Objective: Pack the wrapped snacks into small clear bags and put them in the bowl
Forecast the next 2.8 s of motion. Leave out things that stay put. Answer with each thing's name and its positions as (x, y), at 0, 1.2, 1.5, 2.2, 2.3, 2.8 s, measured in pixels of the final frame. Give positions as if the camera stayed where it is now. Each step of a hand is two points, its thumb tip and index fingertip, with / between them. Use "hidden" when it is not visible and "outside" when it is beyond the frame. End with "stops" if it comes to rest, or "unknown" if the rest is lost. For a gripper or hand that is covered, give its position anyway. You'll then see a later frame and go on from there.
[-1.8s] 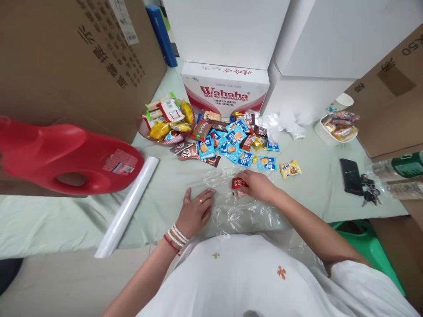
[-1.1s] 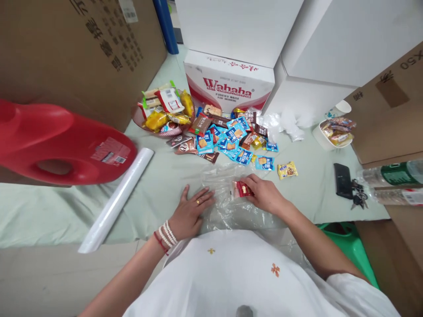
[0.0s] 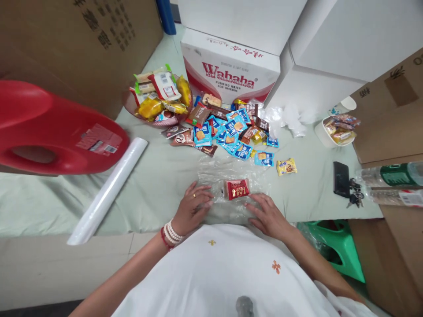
clear plastic wrap sheet: (233, 194) (243, 179) (241, 180) (236, 188) (236, 188) (227, 187)
left hand: (210, 202)/(212, 204) (234, 179)/(234, 181) (234, 179)/(236, 171) (231, 180)/(233, 161) (229, 183)/(235, 174) (213, 190)/(208, 181)
right hand: (252, 220)/(245, 208) (255, 178)/(253, 181) (246, 167)/(243, 160) (241, 197)/(235, 193) (241, 197)/(233, 192) (241, 200)/(231, 194)

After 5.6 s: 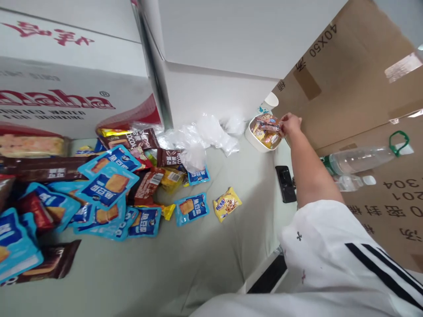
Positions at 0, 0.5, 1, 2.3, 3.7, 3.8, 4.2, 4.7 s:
clear plastic wrap sheet: hidden hidden hidden outside (155, 285) (153, 289) (164, 268) outside
right hand: (282, 122)/(282, 123) (283, 114)/(285, 112) (230, 206)/(225, 202) outside/(184, 306) (169, 299)/(180, 286) (179, 287)/(189, 274) (167, 295)/(181, 276) (165, 289)/(175, 271)

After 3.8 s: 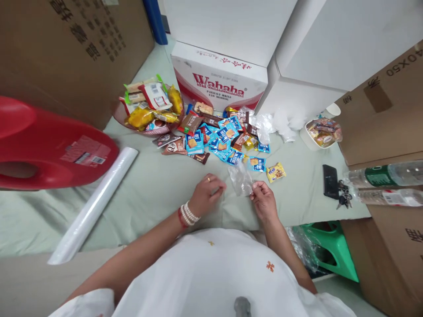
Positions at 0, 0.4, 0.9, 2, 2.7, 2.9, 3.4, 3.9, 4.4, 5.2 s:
clear plastic wrap sheet: (240, 180) (241, 179) (234, 202) (221, 192) (230, 193) (223, 199) (226, 197) (228, 200) (220, 204) (228, 205)
brown and white snack packet: (174, 146) (174, 146) (174, 146) (174, 146) (174, 146) (174, 146) (174, 146) (174, 146) (188, 151) (227, 186)
left hand: (225, 191)/(227, 194) (236, 174)/(236, 160) (212, 228)/(220, 223) (208, 181)/(201, 181) (214, 183)/(210, 186) (195, 179)/(191, 184) (202, 194)/(211, 185) (210, 206)/(208, 179) (209, 206)/(207, 180) (208, 209)/(206, 178)
right hand: (253, 184)/(254, 187) (247, 184)/(250, 186) (249, 179)/(249, 180) (235, 174)/(237, 178) (247, 177)/(249, 179) (252, 176)/(252, 180) (251, 182)/(249, 184) (240, 161)/(237, 164) (198, 147)/(196, 148) (226, 191)/(223, 179)

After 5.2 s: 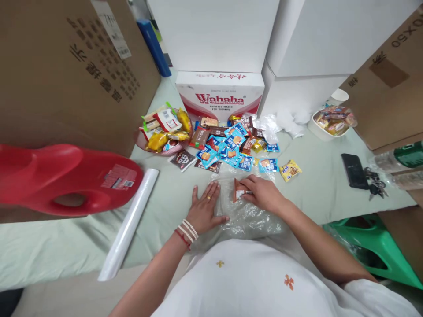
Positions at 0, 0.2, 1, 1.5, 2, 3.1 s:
clear plastic wrap sheet: (246, 210) (243, 209) (236, 191) (237, 184) (233, 192) (234, 181)
brown and white snack packet: (242, 190) (240, 193) (241, 191) (241, 192) (238, 192) (235, 181)
left hand: (227, 216)/(220, 186) (218, 214)/(218, 189) (213, 192)/(210, 201) (218, 184)/(208, 171) (208, 190)/(210, 188) (242, 202)/(246, 191)
right hand: (242, 195)/(236, 184) (246, 200)/(241, 185) (260, 178)/(258, 182) (240, 165)/(239, 159) (245, 200)/(231, 199) (240, 179)/(237, 181)

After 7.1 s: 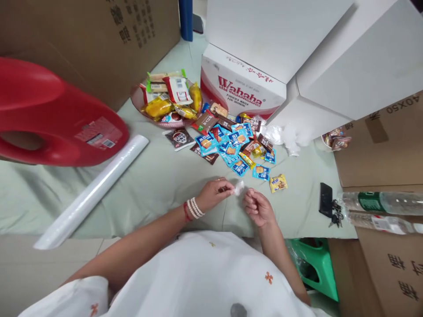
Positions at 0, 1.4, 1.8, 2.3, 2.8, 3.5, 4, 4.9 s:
clear plastic wrap sheet: (239, 188) (236, 190) (244, 186) (234, 192) (233, 191) (233, 184) (232, 190) (228, 195)
left hand: (234, 191)/(233, 192) (238, 185)/(228, 191) (230, 191)/(222, 192) (226, 198)/(222, 190) (214, 173)/(214, 182) (229, 188)/(227, 178) (213, 165)/(219, 176) (214, 169)/(211, 168)
right hand: (250, 193)/(252, 196) (245, 202)/(241, 201) (256, 192)/(254, 193) (240, 189)/(242, 189) (250, 199)/(250, 200) (239, 182)/(238, 184) (257, 181)/(254, 183) (243, 188)/(244, 187)

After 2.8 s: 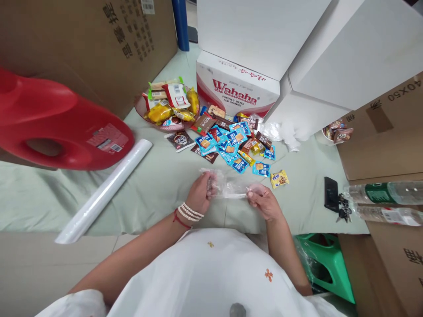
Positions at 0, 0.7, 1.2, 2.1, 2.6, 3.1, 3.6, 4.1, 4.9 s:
clear plastic wrap sheet: (231, 186) (231, 179) (231, 185) (227, 191) (225, 188) (225, 183) (220, 183) (222, 196) (219, 204)
left hand: (213, 170)/(213, 179) (225, 182)/(225, 173) (210, 162)/(217, 173) (212, 166)/(210, 166) (210, 171)/(209, 180) (210, 165)/(209, 174) (205, 161)/(208, 170) (209, 180)/(202, 176) (188, 215)/(196, 188)
right hand: (248, 193)/(249, 194) (237, 177)/(237, 180) (255, 175)/(252, 178) (242, 183)/(243, 183) (240, 178)/(243, 181) (243, 188)/(243, 183) (237, 182)/(239, 172) (255, 180)/(260, 176) (257, 220)/(253, 208)

